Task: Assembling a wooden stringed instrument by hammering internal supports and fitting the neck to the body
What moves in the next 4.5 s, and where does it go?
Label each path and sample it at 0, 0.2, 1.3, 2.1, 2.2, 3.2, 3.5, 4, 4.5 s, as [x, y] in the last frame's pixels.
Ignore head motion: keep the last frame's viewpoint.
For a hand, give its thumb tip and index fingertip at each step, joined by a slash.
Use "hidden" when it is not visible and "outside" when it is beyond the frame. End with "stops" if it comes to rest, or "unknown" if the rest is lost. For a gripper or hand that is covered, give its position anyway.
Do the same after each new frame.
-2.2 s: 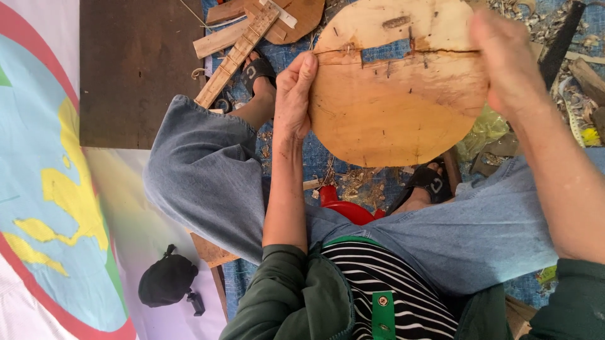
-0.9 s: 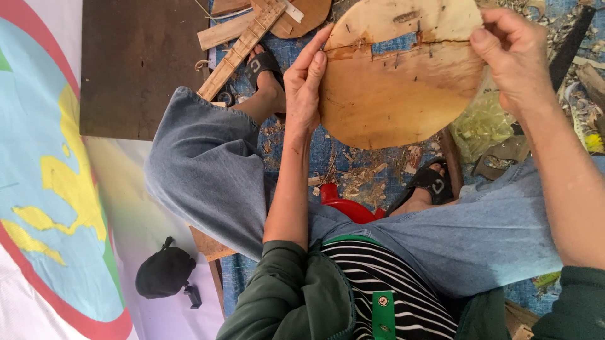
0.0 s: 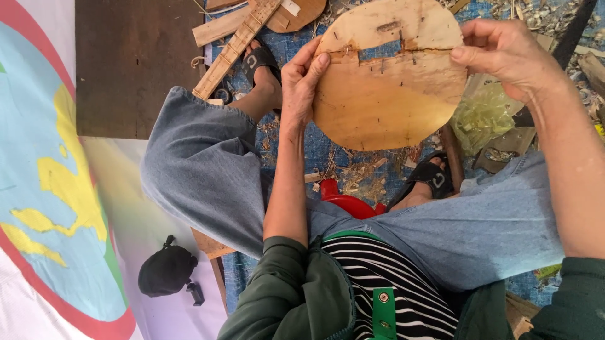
round wooden panel with rectangular slot: [389, 75] [390, 75] [395, 56] [413, 61] [416, 48] [422, 70] [419, 55] [399, 47] [425, 33]
left hand: [325, 57]/[325, 36] [330, 57]/[331, 35] [319, 55]/[325, 44] [348, 67]/[354, 58] [345, 61]/[348, 57] [378, 95]/[383, 81] [381, 95]/[371, 107] [367, 74]/[373, 71] [389, 95]/[388, 79]
right hand: [451, 57]/[451, 46] [452, 58]/[452, 43] [453, 56]/[455, 42] [459, 49]/[462, 44] [478, 29]/[475, 32] [477, 34]/[472, 31] [488, 21]/outside [448, 55]/[446, 46] [465, 42]/[482, 20]

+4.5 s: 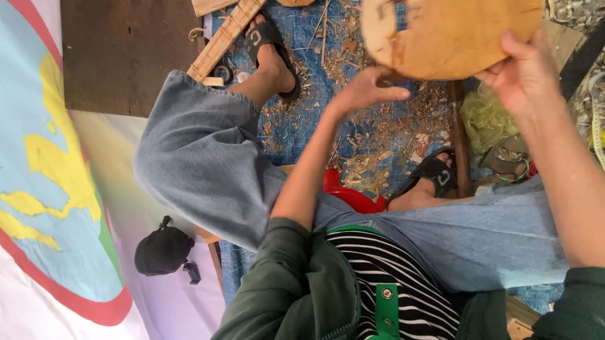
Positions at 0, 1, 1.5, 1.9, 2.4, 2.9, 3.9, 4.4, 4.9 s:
round wooden panel with rectangular slot: [452, 21] [564, 13] [551, 43] [474, 46] [390, 65] [379, 70] [387, 76] [370, 68] [372, 68]
wooden instrument neck with round body: [246, 11] outside [309, 47] [315, 60] [300, 66] [296, 66] [293, 62] stops
left hand: [406, 90]/[405, 71] [244, 28]/[244, 5] [298, 51]/[302, 44] [303, 66]/[309, 53] [309, 57]/[313, 52] [321, 65]/[325, 60] [386, 46]/[387, 18] [327, 54]/[325, 63] [325, 73]/[321, 56]
right hand: [496, 36]/[518, 10] outside [601, 54]/outside [501, 77]/[526, 73] [420, 91]/[428, 81] [404, 95]/[413, 87] [438, 41]/[430, 36] [414, 76]/[423, 73] [410, 85]/[424, 65]

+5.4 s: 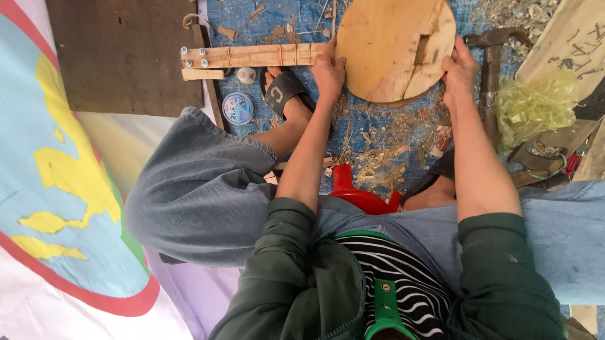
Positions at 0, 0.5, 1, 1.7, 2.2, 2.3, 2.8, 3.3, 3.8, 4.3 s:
left hand: [339, 57]/[333, 34] [337, 59]/[329, 37] [341, 59]/[332, 40] [341, 60]/[336, 39] [341, 57]/[336, 55] [342, 57]/[337, 55] [346, 57]/[343, 56] [345, 56]/[341, 61] [347, 55]/[338, 38] [347, 59]/[340, 41]
right hand: [443, 58]/[458, 36] [431, 53]/[451, 37] [432, 60]/[458, 40] [435, 55]/[455, 40] [438, 59]/[454, 46] [439, 60]/[445, 54] [444, 60]/[450, 50] [440, 63]/[447, 55] stops

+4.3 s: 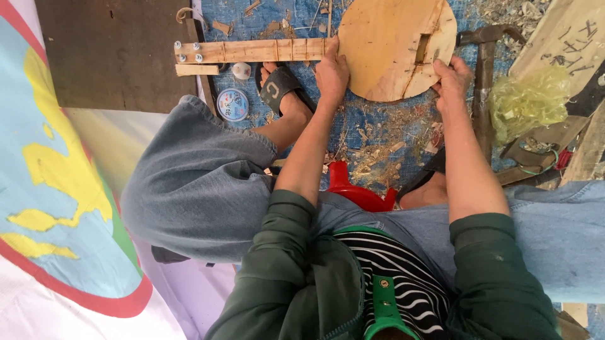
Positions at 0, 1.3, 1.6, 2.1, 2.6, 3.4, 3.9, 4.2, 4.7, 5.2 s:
round wooden panel with rectangular slot: [397, 46] [396, 45] [396, 47] [394, 44] [394, 47] [392, 50] [388, 50] [385, 48] stops
yellow plastic bag: [528, 100] [528, 100] [528, 100] [528, 100] [528, 100] [528, 100] [528, 100] [528, 100] [528, 104] [548, 109]
left hand: [340, 56]/[333, 38] [339, 53]/[334, 32] [338, 54]/[333, 34] [338, 54]/[333, 33] [336, 56]/[332, 34] [335, 59]/[330, 37] [331, 57]/[328, 33] [333, 53]/[317, 38] [322, 57]/[310, 46] [316, 64]/[301, 56]
right hand: [434, 61]/[440, 57] [431, 76]/[445, 68] [431, 76]/[433, 70] [431, 76]/[436, 68] [431, 75]/[450, 59] [433, 78]/[448, 66] [449, 95]/[448, 86] [450, 94]/[446, 88] [481, 89]/[480, 74] [507, 110]/[510, 119]

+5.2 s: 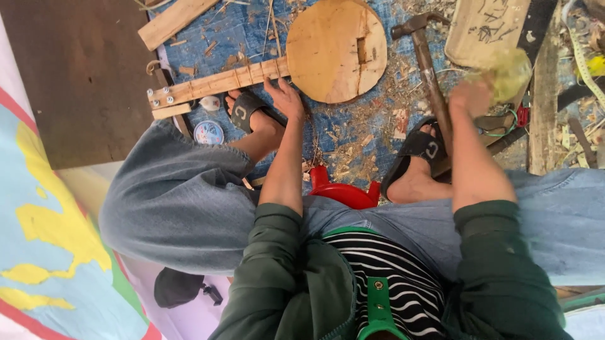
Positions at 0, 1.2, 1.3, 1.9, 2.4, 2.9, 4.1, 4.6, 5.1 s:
yellow plastic bag: [501, 76] [484, 87] stops
left hand: [281, 79]/[266, 76] [277, 80]/[268, 77] [277, 81]/[268, 78] [276, 82]/[266, 78] [275, 77]/[265, 76] [276, 79]/[268, 76] [273, 84]/[264, 81] [271, 88]/[266, 85] [268, 81]/[265, 84]
right hand: [464, 83]/[469, 91] [506, 50]/[496, 26] [523, 46]/[522, 32] [498, 62]/[501, 53] [504, 55]/[506, 42] [503, 36]/[496, 28] [505, 21]/[508, 29] [514, 24]/[521, 29] [415, 45]/[412, 42]

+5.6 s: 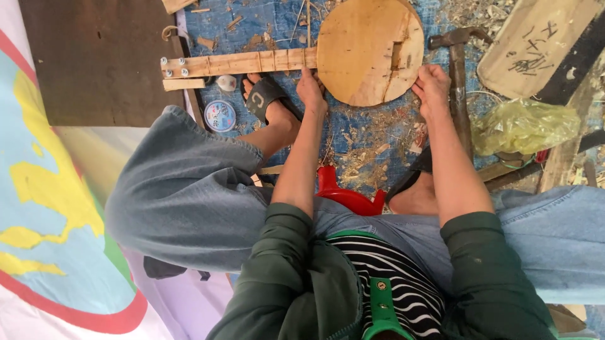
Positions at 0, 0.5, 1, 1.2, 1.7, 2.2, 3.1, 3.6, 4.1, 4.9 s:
round wooden panel with rectangular slot: [370, 52] [370, 53] [373, 52] [372, 51] [373, 51] [371, 51] [369, 53] [348, 24] [355, 32] [380, 98]
wooden instrument neck with round body: [287, 59] [287, 59] [287, 59] [287, 59] [287, 59] [287, 59] [286, 59] [263, 22] [269, 21] [261, 25]
left hand: [304, 67]/[313, 83] [316, 64]/[317, 65] [319, 64]/[312, 56] [319, 63]/[315, 54] [320, 60]/[316, 54] [318, 60]/[313, 54] [283, 56]/[290, 56] [256, 25]/[266, 21] [309, 47]/[308, 43] [338, 127]/[335, 123]
right hand: [417, 66]/[421, 71] [421, 63]/[424, 69] [424, 63]/[424, 65] [424, 61]/[425, 65] [426, 60]/[426, 65] [420, 63]/[422, 66] [414, 61]/[417, 63] [394, 46]/[398, 46] [401, 53]/[404, 53] [425, 112]/[428, 112]

